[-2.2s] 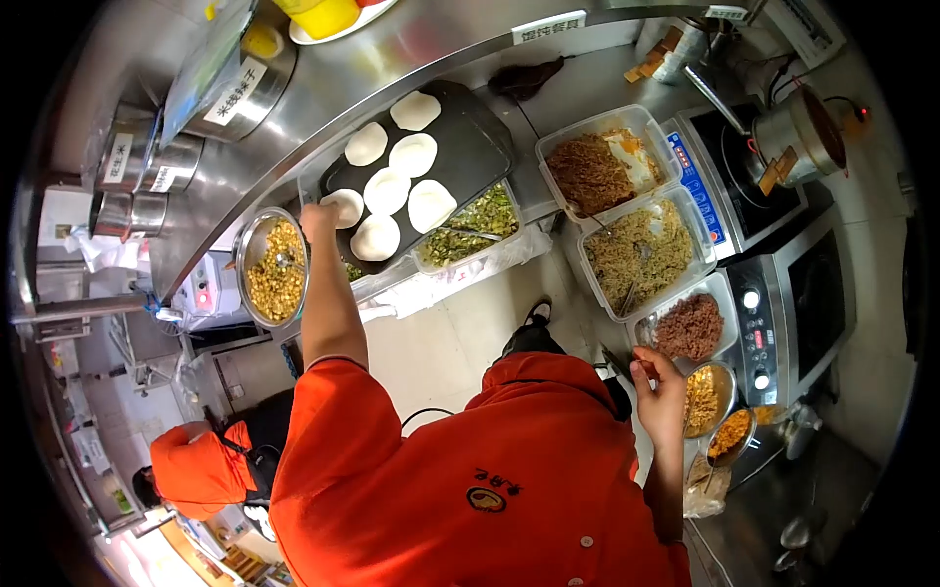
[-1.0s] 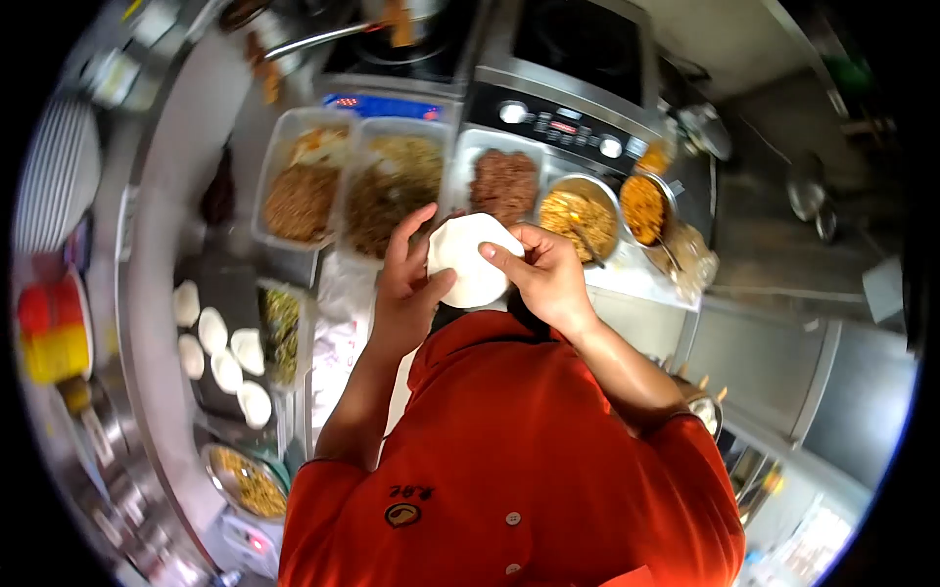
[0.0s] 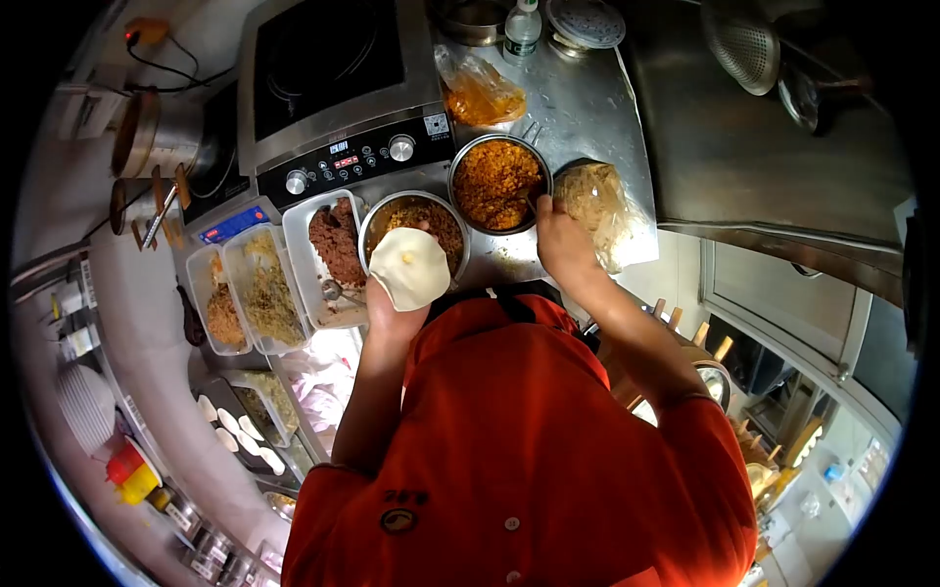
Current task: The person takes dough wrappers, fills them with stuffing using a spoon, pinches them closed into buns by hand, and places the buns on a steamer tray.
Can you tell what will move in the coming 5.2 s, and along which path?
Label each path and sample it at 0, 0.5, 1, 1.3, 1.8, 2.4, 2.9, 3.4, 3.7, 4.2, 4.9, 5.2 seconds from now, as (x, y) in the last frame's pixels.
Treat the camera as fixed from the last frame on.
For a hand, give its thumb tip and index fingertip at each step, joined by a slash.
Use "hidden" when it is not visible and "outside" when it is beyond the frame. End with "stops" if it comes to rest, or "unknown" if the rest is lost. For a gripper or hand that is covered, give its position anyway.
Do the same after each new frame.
round white dough wrapper (bun): (410, 269) (416, 252) (418, 255) (417, 257) (425, 234) (480, 172) (460, 179) (438, 184) (408, 210) (411, 218) (478, 176) (474, 191)
metal spoon: (538, 205) (528, 227) (544, 215) (518, 206) (530, 209) (508, 214) (495, 223) (521, 211) (526, 219) (520, 229) (508, 216) (499, 230)
left hand: (382, 245)/(410, 227) (390, 234)/(415, 221) (396, 236)/(419, 222) (395, 236)/(419, 222) (396, 219)/(418, 208) (447, 145)/(473, 133) (428, 146)/(456, 138) (407, 162)/(432, 153) (385, 197)/(406, 180) (385, 205)/(410, 189) (451, 149)/(473, 141) (444, 159)/(474, 157)
right hand: (547, 229)/(549, 197) (550, 248)/(551, 255) (555, 213)/(552, 217) (529, 216)/(531, 223) (542, 217)/(530, 221) (529, 248)/(517, 233) (531, 245)/(511, 254) (545, 228)/(525, 228) (545, 243)/(535, 228) (543, 238)/(541, 239) (537, 247)/(527, 235) (523, 253)/(510, 260)

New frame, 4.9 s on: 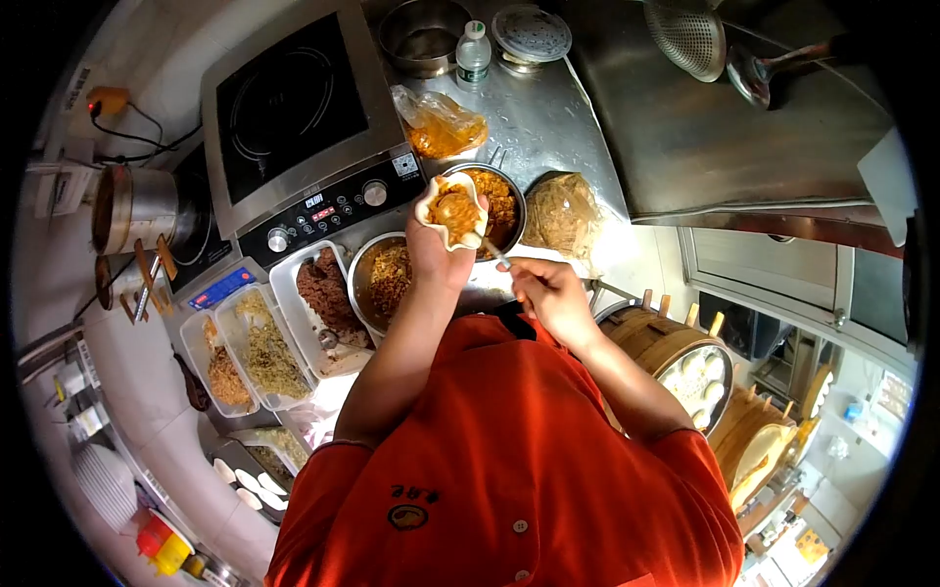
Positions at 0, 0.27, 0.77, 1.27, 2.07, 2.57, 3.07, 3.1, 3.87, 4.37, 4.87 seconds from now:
round white dough wrapper (bun): (454, 211) (452, 227) (426, 225) (405, 257) (403, 253) (403, 250) (451, 209) (451, 210) (409, 237) (437, 268) (449, 295)
metal spoon: (489, 247) (482, 261) (510, 244) (516, 251) (503, 244) (508, 234) (500, 225) (502, 229) (513, 229) (496, 240) (496, 240)
left hand: (424, 191)/(444, 180) (419, 201)/(447, 195) (397, 215)/(420, 201) (374, 248)/(395, 229) (374, 245)/(398, 223) (373, 243)/(397, 219) (428, 191)/(451, 178) (426, 190)/(449, 178) (378, 231)/(397, 213) (394, 249)/(433, 232) (425, 267)/(443, 259)
right hand: (521, 272)/(510, 262) (509, 279)/(498, 287) (533, 257)/(520, 264) (538, 268)/(538, 270) (525, 253)/(516, 250) (534, 251)/(522, 251) (531, 258)/(525, 238) (528, 259)/(521, 244) (530, 246)/(520, 237) (478, 271)/(481, 260) (477, 288)/(478, 274)

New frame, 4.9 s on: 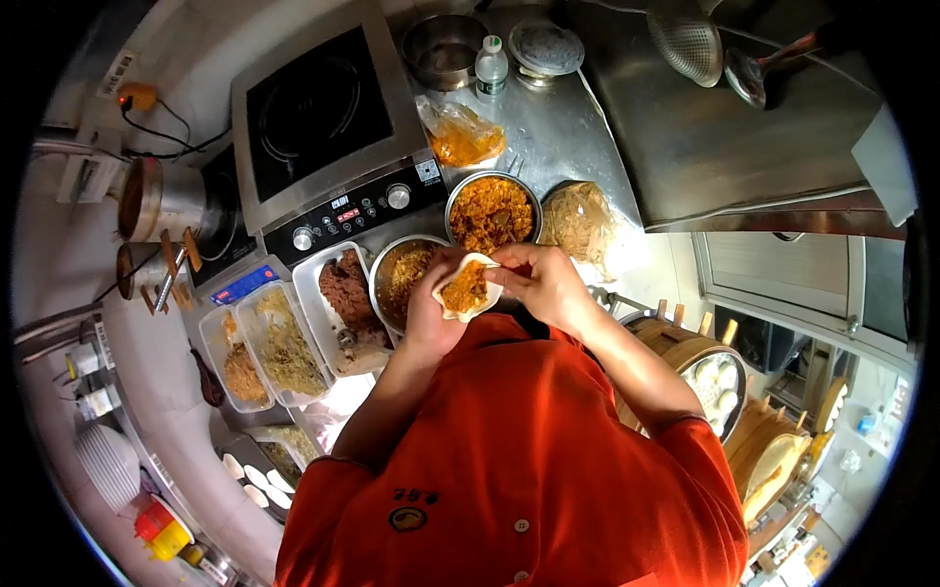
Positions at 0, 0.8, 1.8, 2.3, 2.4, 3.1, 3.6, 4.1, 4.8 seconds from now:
round white dough wrapper (bun): (467, 288) (465, 306) (452, 315) (453, 314) (451, 316) (448, 317) (459, 314) (474, 314) (478, 307)
left hand: (445, 262)/(462, 254) (446, 268)/(471, 266) (439, 272)/(464, 286) (429, 269)/(458, 278) (435, 270)/(462, 285) (433, 267)/(464, 282) (453, 271)/(477, 284) (462, 268)/(486, 290) (463, 271)/(484, 283)
right hand: (494, 280)/(495, 268) (490, 292)/(484, 279) (478, 312)/(472, 297) (482, 303)/(468, 292) (479, 309)/(464, 292) (471, 309)/(463, 294) (488, 298)/(484, 294) (504, 312)/(503, 311) (512, 309)/(497, 281)

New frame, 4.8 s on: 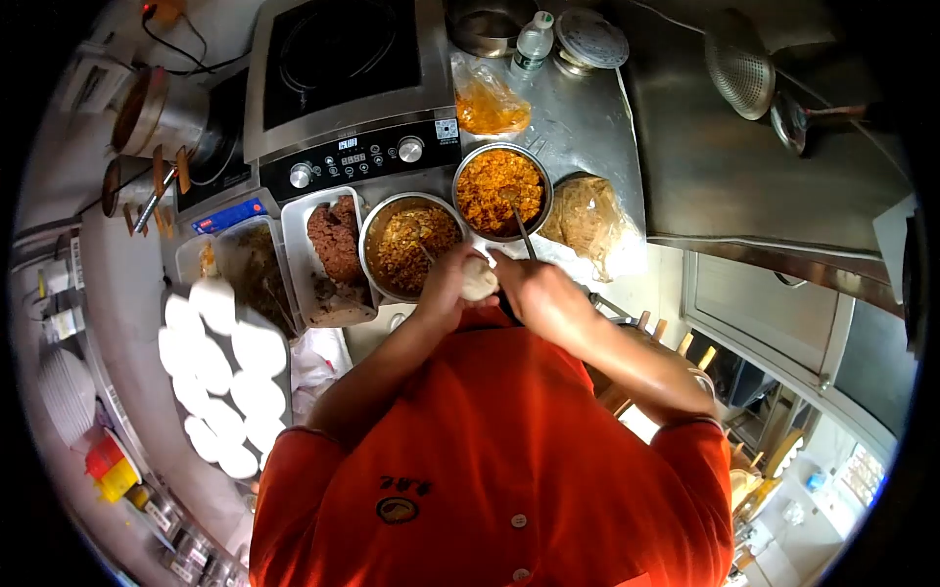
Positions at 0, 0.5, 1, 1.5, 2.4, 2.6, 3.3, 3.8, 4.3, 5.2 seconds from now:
round white dough wrapper (bun): (477, 279) (441, 237) (471, 223) (511, 222) (643, 311) (697, 407) (712, 450) hidden hidden hidden
round white dough wrapper (bun): hidden (300, 143) (300, 143) (300, 143) (300, 143) (300, 143) (300, 143) (300, 143) (294, 136) (465, 212)
left hand: (466, 238)/(485, 256) (415, 206)/(443, 217) (447, 197)/(476, 201) (481, 195)/(507, 194) (594, 237)/(629, 267) (648, 286)/(651, 315) (641, 307)/(635, 324) (408, 273)/(422, 291) (297, 165)/(287, 138) (446, 225)/(449, 163)
right hand: (512, 288)/(502, 256) (469, 212)/(468, 207) (527, 201)/(522, 191) (528, 226)/(524, 216) (593, 313)/(625, 276) (663, 382)/(691, 375) (690, 403)/(710, 402) (560, 300)/(567, 278) (467, 285)/(470, 248) (484, 206)/(468, 209)

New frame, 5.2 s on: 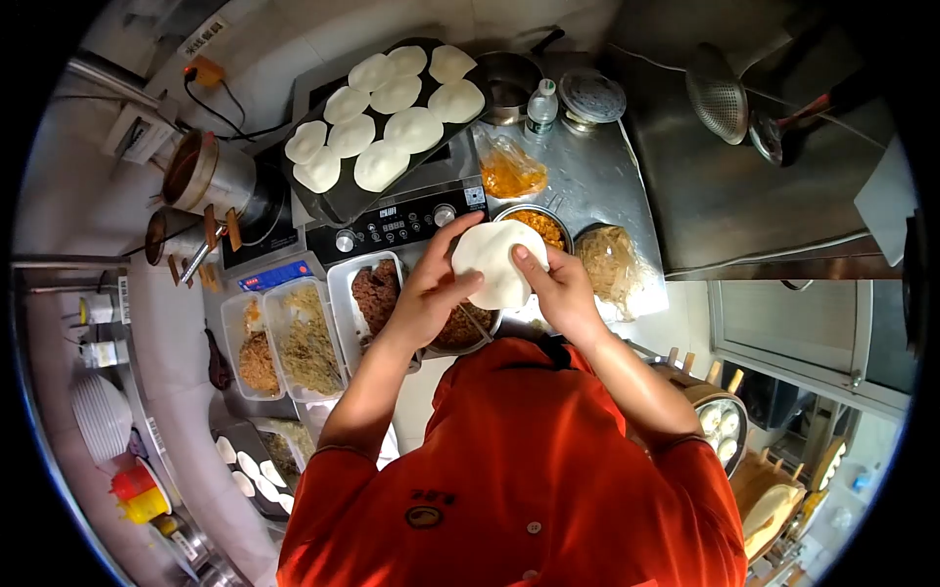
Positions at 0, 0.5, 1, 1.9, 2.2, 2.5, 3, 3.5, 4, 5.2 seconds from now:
round white dough wrapper (bun): (498, 264) (478, 287) (446, 291) (448, 325) (498, 330) (513, 313) (495, 313) (507, 248) (511, 244) (511, 241)
metal spoon: hidden hidden hidden (547, 261) (556, 258) (538, 276) (542, 279) (561, 247) (537, 279) (542, 266)
left hand: (484, 274)/(482, 225) (459, 266)/(492, 255) (424, 268)/(459, 253) (427, 302)/(457, 290) (486, 304)/(511, 301) (503, 290)/(523, 289) (483, 291)/(508, 285) (493, 227)/(509, 221) (487, 219)/(511, 215) (490, 216)/(520, 213)
right hand: (513, 258)/(500, 262) (491, 293)/(496, 277) (367, 243)/(368, 234) (562, 281)/(566, 263) (559, 273)/(560, 278) (542, 289)/(545, 293) (556, 291)/(543, 289) (580, 275)/(575, 255) (556, 300)/(543, 298) (570, 284)/(555, 289)

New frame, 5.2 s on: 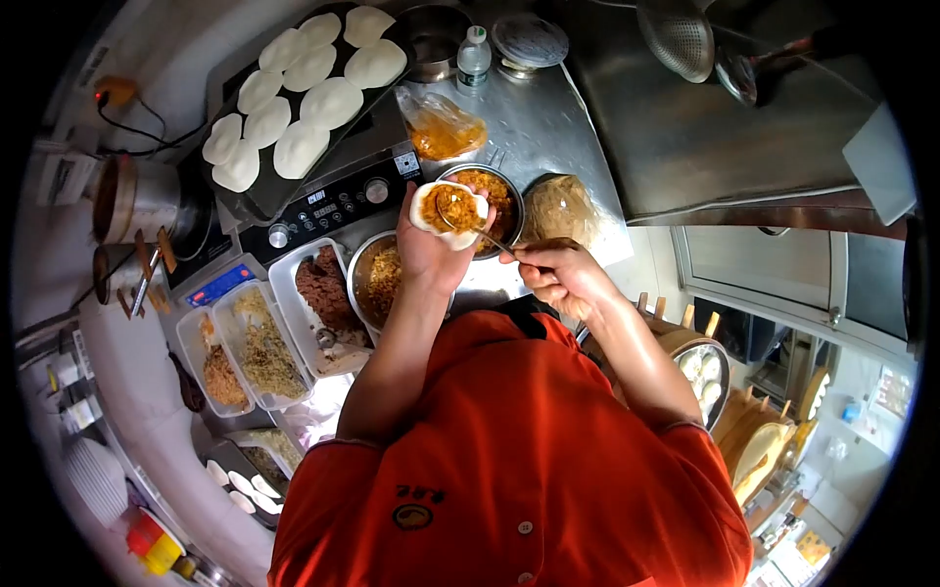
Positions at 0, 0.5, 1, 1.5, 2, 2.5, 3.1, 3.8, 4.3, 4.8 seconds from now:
round white dough wrapper (bun): (448, 211) (448, 222) (432, 216) (389, 263) (398, 253) (421, 235) (442, 227) (437, 261) (443, 277) (436, 282)
metal spoon: (486, 238) (488, 248) (483, 251) (506, 248) (492, 245) (497, 237) (483, 254) hidden hidden hidden
left hand: (420, 188)/(454, 179) (417, 188)/(440, 185) (407, 195)/(434, 186) (363, 247)/(382, 231) (374, 243)/(395, 229) (396, 225)/(412, 213) (415, 202)/(436, 195) (405, 243)/(433, 232) (416, 248)/(442, 244) (412, 249)/(436, 248)
right hand: (523, 253)/(506, 260) (523, 259)/(505, 268) (506, 256)/(492, 266) (510, 266)/(511, 268) (507, 257)/(503, 257) (525, 262)/(514, 255) (516, 274)/(501, 280) (465, 254)/(464, 247) (464, 259)/(463, 247) (460, 273)/(459, 260)

